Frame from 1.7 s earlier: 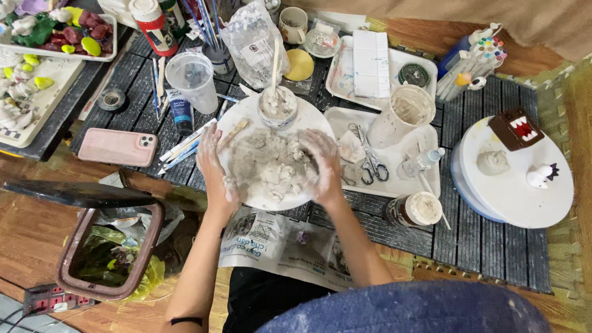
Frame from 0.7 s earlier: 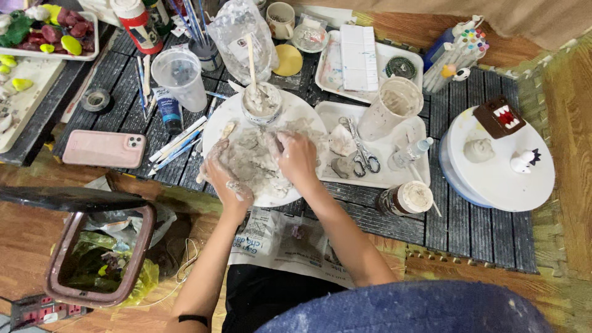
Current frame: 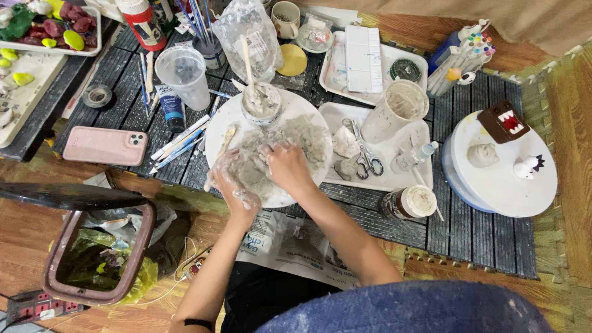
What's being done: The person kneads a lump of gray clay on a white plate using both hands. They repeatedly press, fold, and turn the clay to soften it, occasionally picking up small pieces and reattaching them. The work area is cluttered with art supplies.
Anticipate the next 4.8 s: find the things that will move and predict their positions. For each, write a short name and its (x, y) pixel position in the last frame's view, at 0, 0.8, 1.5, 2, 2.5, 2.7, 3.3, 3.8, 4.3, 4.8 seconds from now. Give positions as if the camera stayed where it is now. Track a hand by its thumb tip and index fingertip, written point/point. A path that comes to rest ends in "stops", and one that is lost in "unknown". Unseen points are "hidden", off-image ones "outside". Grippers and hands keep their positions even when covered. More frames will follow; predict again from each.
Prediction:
lump of gray clay: (262, 162) (279, 162) (269, 158) (274, 158) (279, 157) (285, 153) (287, 166) (290, 163) (284, 160) (268, 163)
left hand: (245, 180)/(236, 154) (267, 181)/(247, 158) (267, 180)/(242, 155) (266, 186)/(242, 162) (262, 182)/(233, 161) (264, 183)/(237, 160) (275, 181)/(278, 151) (293, 168)/(283, 151) (280, 174)/(259, 135) (246, 165)/(233, 144)
right hand: (258, 158)/(265, 150) (306, 157)/(305, 144) (272, 156)/(282, 122) (282, 142)/(290, 135) (302, 167)/(307, 134) (292, 171)/(317, 134) (299, 176)/(300, 152) (301, 173)/(301, 152) (305, 171)/(306, 143) (266, 162)/(277, 143)

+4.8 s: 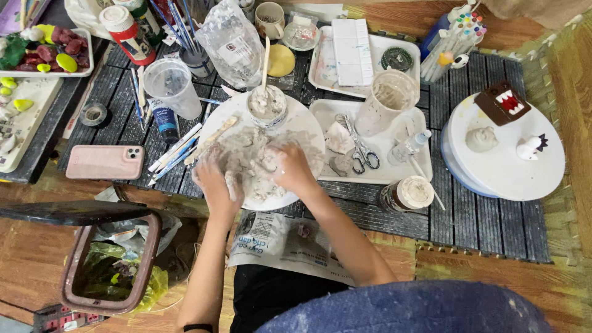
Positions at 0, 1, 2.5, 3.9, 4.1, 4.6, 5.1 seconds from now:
lump of gray clay: (257, 166) (272, 158) (266, 163) (281, 159) (280, 158) (282, 158) (279, 162)
left hand: (234, 170)/(220, 150) (244, 170)/(223, 154) (228, 164)/(232, 134) (302, 177)/(300, 146) (294, 169)/(296, 151) (292, 167)/(292, 157) (269, 186)/(255, 150)
right hand: (255, 166)/(265, 146) (346, 129)/(345, 123) (301, 159)/(308, 138) (324, 153)/(316, 136) (317, 159)/(313, 140) (312, 159)/(307, 143) (303, 154)/(305, 137)

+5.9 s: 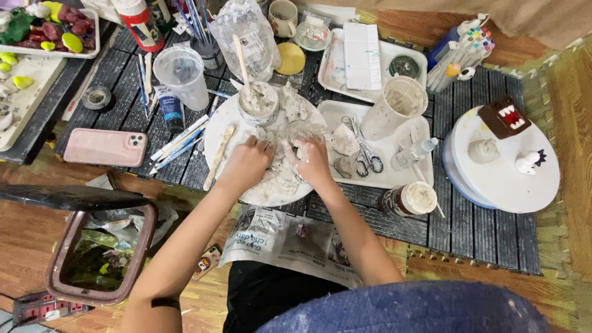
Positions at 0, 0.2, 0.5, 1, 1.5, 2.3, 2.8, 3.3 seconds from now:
left hand: (261, 163)/(265, 154) (261, 159)/(267, 150) (263, 172)/(266, 152) (294, 166)/(297, 149) (281, 180)/(275, 141) (270, 191)/(267, 172) (278, 183)/(282, 149) (268, 156)/(267, 136)
right hand: (287, 148)/(290, 138) (284, 149)/(289, 138) (286, 147)/(291, 139) (344, 140)/(330, 125) (298, 150)/(300, 143) (286, 160)/(274, 144) (301, 151)/(295, 136) (291, 153)/(286, 138)

